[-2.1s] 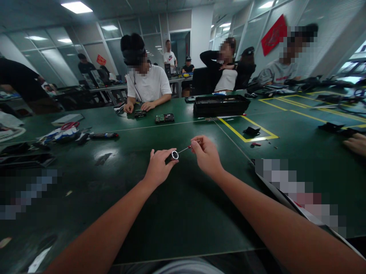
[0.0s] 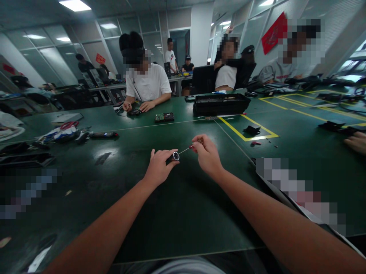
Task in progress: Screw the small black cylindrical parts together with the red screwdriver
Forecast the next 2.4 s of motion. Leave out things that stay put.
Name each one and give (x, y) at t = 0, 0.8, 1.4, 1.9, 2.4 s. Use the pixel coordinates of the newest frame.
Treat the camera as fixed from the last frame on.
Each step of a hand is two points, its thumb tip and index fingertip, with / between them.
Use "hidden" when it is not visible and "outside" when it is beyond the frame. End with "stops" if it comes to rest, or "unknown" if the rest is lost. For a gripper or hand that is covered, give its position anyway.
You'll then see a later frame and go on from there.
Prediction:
right hand: (194, 140)/(191, 143) (201, 134)/(196, 141) (196, 136)/(194, 141) (193, 139)/(191, 143) (198, 136)/(196, 138)

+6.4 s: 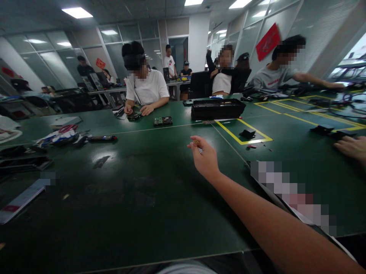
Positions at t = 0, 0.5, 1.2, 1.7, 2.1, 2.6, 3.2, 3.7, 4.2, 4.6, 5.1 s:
red screwdriver: (196, 146) (195, 147) (189, 149) (183, 152) stops
black cylindrical part with silver rim: hidden (45, 185) (169, 160) (167, 158) (167, 159) stops
right hand: (191, 143)/(189, 138) (191, 147)/(188, 136) (186, 144)/(186, 147) (186, 148)/(184, 148) (181, 150)/(182, 150) (184, 145)/(185, 149) (183, 148)/(181, 154) (187, 146)/(182, 146) (188, 148)/(184, 142) (187, 148)/(185, 144) (188, 146)/(185, 150)

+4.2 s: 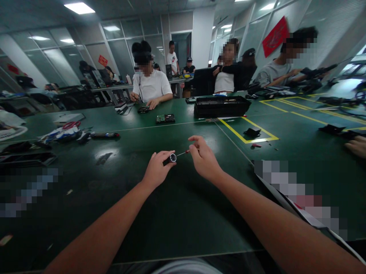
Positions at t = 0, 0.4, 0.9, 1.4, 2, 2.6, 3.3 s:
red screwdriver: (187, 151) (187, 151) (187, 152) (191, 148) (199, 139) stops
left hand: (174, 162)/(176, 152) (173, 162)/(175, 152) (174, 162)/(176, 152) (175, 161)/(178, 151) (176, 160)/(177, 149) (191, 161)/(191, 155) (166, 151)/(169, 151)
right hand: (191, 145)/(188, 140) (190, 145)/(188, 142) (192, 144)/(189, 148) (198, 138)/(194, 144) (203, 136)/(202, 136) (202, 136)/(200, 134) (201, 137)/(198, 135)

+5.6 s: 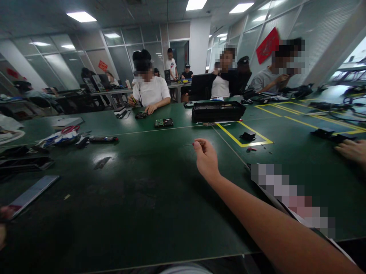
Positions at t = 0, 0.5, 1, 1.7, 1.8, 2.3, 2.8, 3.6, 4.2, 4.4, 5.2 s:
red screwdriver: (193, 144) (192, 150) (192, 152) (184, 154) (183, 154) (185, 156) (184, 155) (184, 152) (191, 151) (190, 151) (196, 146)
black cylindrical part with silver rim: hidden (110, 163) (168, 158) (170, 161) (169, 161) (170, 162) (169, 161) (169, 161) (173, 162) (174, 162) (161, 156)
right hand: (196, 143)/(193, 141) (191, 143)/(190, 149) (194, 143)/(193, 150) (186, 149)/(184, 151) (185, 149)/(184, 152) (187, 149)/(183, 151) (189, 149)/(185, 148) (189, 147)/(187, 147) (197, 142)/(193, 146) (193, 145)/(191, 148) (202, 140)/(199, 142)

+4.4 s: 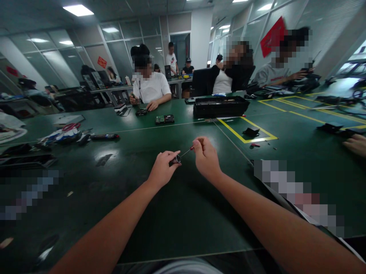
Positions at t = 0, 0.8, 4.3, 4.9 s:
red screwdriver: (192, 148) (198, 142) stops
black cylindrical part with silver rim: (176, 159) (163, 153) hidden hidden
left hand: (178, 163)/(181, 151) (167, 148)/(168, 144) unknown
right hand: (195, 141)/(193, 144) (205, 136)/(201, 138) stops

